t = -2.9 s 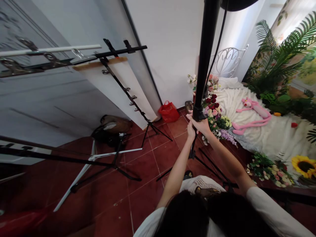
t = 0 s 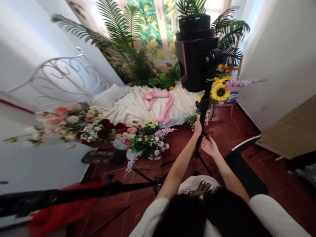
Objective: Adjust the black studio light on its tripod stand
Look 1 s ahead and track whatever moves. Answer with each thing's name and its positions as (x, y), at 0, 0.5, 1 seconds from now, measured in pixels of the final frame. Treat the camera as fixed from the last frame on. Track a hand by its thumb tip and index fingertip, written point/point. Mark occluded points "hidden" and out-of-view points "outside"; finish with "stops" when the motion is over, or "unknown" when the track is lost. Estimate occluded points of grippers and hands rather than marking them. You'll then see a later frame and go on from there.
right hand: (207, 136)/(205, 137) (205, 131)/(209, 138) (205, 132)/(211, 131)

